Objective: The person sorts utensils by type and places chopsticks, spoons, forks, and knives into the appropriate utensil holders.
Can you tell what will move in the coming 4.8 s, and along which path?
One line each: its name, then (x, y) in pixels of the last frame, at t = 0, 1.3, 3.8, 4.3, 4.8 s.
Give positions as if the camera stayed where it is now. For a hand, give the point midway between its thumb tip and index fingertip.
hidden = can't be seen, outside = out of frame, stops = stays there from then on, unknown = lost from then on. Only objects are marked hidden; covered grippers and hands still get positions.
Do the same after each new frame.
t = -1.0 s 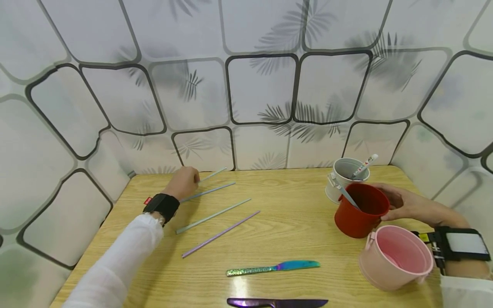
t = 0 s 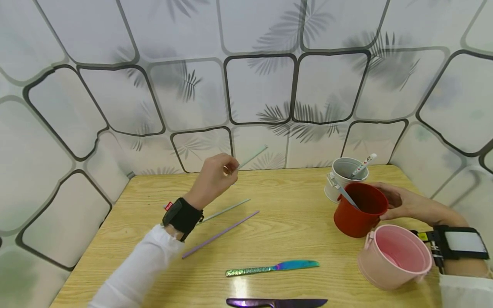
pale green chopstick: (241, 165) (312, 162) (345, 193) (346, 197) (345, 198)
left hand: (239, 170) (305, 171) (344, 197) (349, 198) (348, 201)

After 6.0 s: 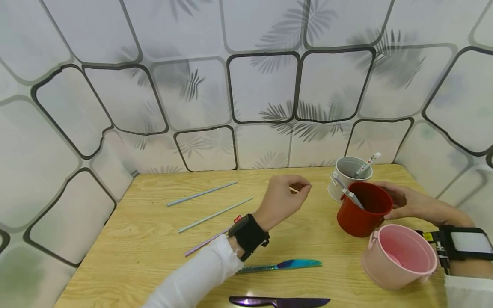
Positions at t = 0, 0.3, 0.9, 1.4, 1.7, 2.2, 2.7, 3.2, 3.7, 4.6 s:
left hand: (311, 188) (290, 179) (256, 172) (225, 166) (208, 165) (199, 171) (203, 183) (204, 188) (205, 190) (203, 193)

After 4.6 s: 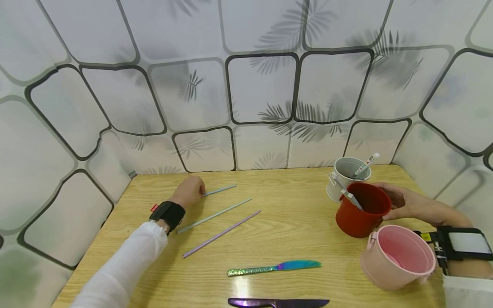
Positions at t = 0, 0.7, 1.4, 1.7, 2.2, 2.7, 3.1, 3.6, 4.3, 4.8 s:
light blue chopstick: (206, 194) (207, 191) (227, 183) (238, 178) (264, 176) (292, 162) (305, 151) (317, 139) (313, 147) (318, 155)
left hand: (202, 194) (205, 191) (225, 185) (237, 180) (257, 180) (280, 170) (293, 161) (307, 157) (311, 156) (320, 163)

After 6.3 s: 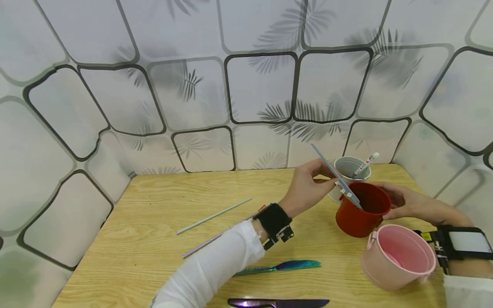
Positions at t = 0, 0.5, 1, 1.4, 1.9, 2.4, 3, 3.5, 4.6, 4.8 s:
light blue chopstick: (337, 175) (347, 187) (352, 189) (352, 193) (354, 200) stops
left hand: (338, 177) (345, 189) (348, 197) (350, 199) (350, 200) (342, 201) (298, 193) (255, 180) (218, 172) (218, 178)

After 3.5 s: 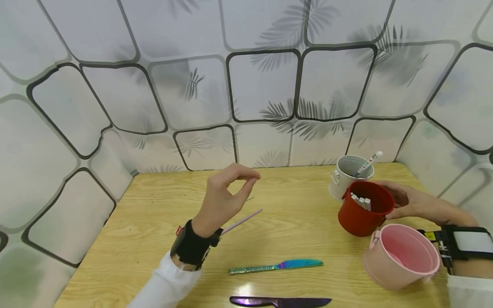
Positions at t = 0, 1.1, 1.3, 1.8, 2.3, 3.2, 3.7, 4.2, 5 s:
pale green chopstick: (250, 199) (250, 199) (250, 199) (250, 199) (250, 199) (250, 199) (224, 211) (223, 211) (232, 199)
left hand: (257, 179) (220, 171) (220, 177) (223, 192) (222, 201) (223, 210) (221, 210) (219, 210) (229, 201)

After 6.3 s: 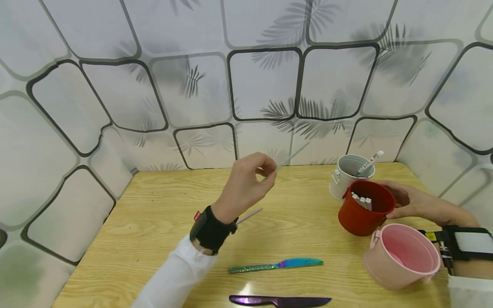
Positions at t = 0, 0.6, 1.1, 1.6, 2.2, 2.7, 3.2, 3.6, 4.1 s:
pale green chopstick: (279, 166) (329, 158) (336, 160) (343, 171) (343, 175) (347, 186) (351, 188) stops
left hand: (276, 173) (323, 167) (335, 166) (344, 175) (344, 179) (347, 187) (350, 192) (351, 194) (350, 196)

